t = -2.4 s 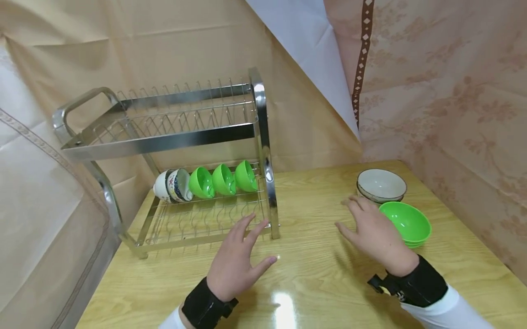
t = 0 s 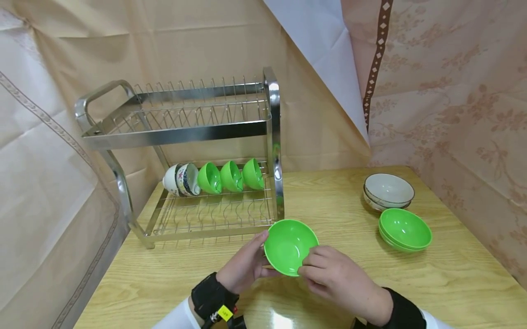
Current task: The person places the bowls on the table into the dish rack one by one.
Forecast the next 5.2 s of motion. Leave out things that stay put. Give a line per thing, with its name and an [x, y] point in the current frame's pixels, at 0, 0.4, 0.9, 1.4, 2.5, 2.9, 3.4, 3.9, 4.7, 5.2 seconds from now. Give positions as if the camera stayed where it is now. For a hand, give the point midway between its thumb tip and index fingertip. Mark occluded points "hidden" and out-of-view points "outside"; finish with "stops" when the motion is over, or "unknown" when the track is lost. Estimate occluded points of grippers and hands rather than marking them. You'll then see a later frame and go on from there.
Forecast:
green plastic bowl: [291, 247] [290, 249] [269, 233] [238, 208] [250, 202] [254, 202] stops
left hand: [277, 230] [275, 231] [252, 223] [233, 201] [251, 194] [254, 196] [252, 197] [254, 204] [278, 226] unknown
right hand: [303, 277] [301, 280] [287, 271] [259, 266] [253, 274] [254, 273] [254, 274] [270, 269] [321, 231] [364, 212]

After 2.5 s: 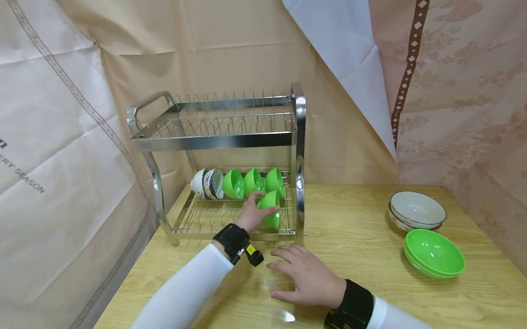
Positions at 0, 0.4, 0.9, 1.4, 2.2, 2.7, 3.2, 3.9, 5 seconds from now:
green plastic bowl: [435, 251] [435, 251] [435, 251] [435, 251] [435, 251] [435, 251] [437, 243] [435, 243] [397, 240]
left hand: [272, 201] [274, 203] [273, 204] [275, 211] [297, 234] unknown
right hand: [270, 280] [271, 279] [271, 280] [288, 277] [341, 244] [388, 229] [410, 248] [413, 249] [396, 254]

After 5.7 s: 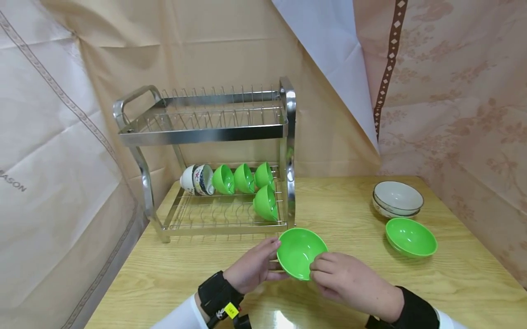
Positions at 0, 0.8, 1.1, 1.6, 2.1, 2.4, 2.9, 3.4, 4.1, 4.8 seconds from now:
green plastic bowl: [301, 253] [281, 248] [244, 216] [236, 205] [238, 205] [241, 204] stops
left hand: [285, 240] [266, 237] [240, 217] [239, 205] [240, 204] [240, 204] [240, 204] [247, 208] [283, 251] [281, 253]
right hand: [316, 284] [296, 280] [286, 277] [276, 273] [276, 274] [277, 276] [279, 275] [289, 271] [329, 256] [399, 249]

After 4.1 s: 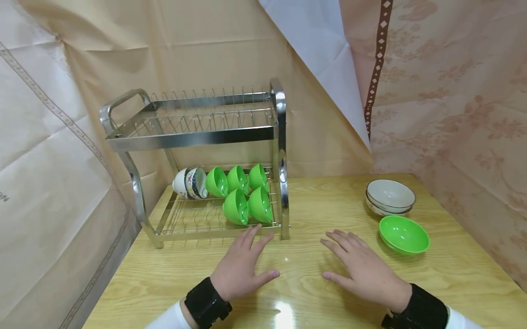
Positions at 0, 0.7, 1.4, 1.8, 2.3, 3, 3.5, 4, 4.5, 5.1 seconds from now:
green plastic bowl: [403, 235] [400, 233] [392, 235] [344, 247] [313, 267] [260, 256] [203, 222] [203, 210] [209, 208] [211, 209]
left hand: [277, 252] [275, 254] [275, 248] [285, 240] [293, 251] [244, 247] [201, 222] [205, 208] [212, 205] [207, 206]
right hand: [323, 256] [392, 246] [387, 258] [347, 276] [320, 304] [290, 288] [277, 276] [275, 270] [278, 273] [278, 273]

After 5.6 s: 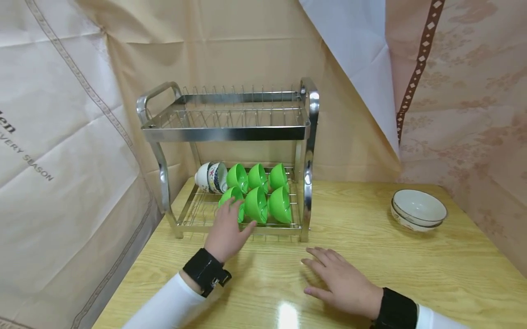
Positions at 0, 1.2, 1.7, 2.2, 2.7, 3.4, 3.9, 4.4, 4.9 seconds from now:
white dark-rimmed ceramic bowl: [419, 206] [419, 206] [421, 205] [422, 207] [425, 206] [373, 220] [327, 261] [312, 268] [237, 235]
left hand: [250, 212] [313, 270] [303, 268] [301, 265] [302, 263] [312, 239] [308, 240] [293, 255] [223, 228]
right hand: [304, 274] [390, 241] [415, 223] [417, 221] [421, 219] [378, 248] [341, 293] [325, 300] [312, 283]

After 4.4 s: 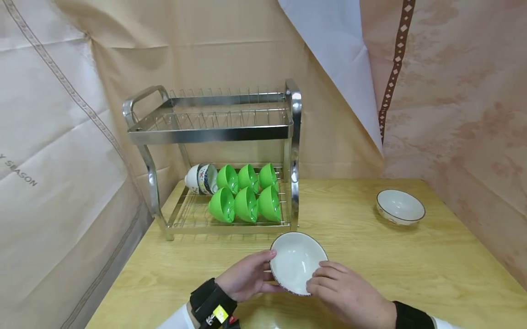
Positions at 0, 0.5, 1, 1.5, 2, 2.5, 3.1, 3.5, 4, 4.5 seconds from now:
white dark-rimmed ceramic bowl: [298, 262] [225, 234] [189, 208] [198, 198] [202, 196] [200, 200] [200, 199] [197, 203] stops
left hand: [281, 251] [212, 227] [187, 207] [202, 197] [202, 195] [192, 196] [209, 199] [275, 249] [290, 265] [288, 268]
right hand: [311, 292] [299, 277] [293, 278] [294, 280] [298, 280] [297, 280] [306, 280] [330, 272] [351, 263] [392, 220]

